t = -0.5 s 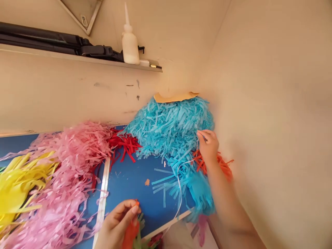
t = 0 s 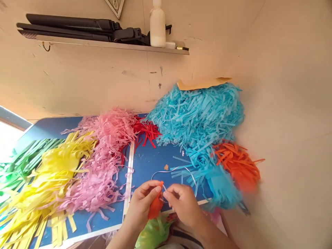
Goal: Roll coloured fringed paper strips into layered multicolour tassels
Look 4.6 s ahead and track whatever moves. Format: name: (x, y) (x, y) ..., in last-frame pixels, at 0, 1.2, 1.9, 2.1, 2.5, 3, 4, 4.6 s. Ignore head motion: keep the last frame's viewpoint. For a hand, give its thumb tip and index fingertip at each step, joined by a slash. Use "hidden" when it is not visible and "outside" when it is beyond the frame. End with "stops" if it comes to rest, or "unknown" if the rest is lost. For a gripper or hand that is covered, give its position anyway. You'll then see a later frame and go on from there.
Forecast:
orange and green layered paper tassel: (155, 220) (153, 224) (141, 205) (143, 203) (148, 211) stops
thin white string: (184, 168) (183, 169) (192, 157) (184, 154) (184, 157) stops
light blue fringed paper strip: (214, 179) (214, 179) (214, 179) (214, 179) (216, 178) (222, 176) (158, 150) (117, 167)
left hand: (161, 187)/(161, 184) (164, 196)/(161, 185) (169, 223)/(177, 223) (173, 221)/(181, 219) (191, 209)/(195, 214) (218, 195)/(221, 183) (164, 144)/(164, 130) (124, 164)/(136, 151)
right hand: (166, 192)/(166, 202) (167, 191)/(165, 196) (215, 151)/(215, 152) (212, 177)/(216, 176) (224, 183)/(223, 188) (228, 181)/(229, 184) (166, 139)/(166, 141) (136, 159)/(127, 158)

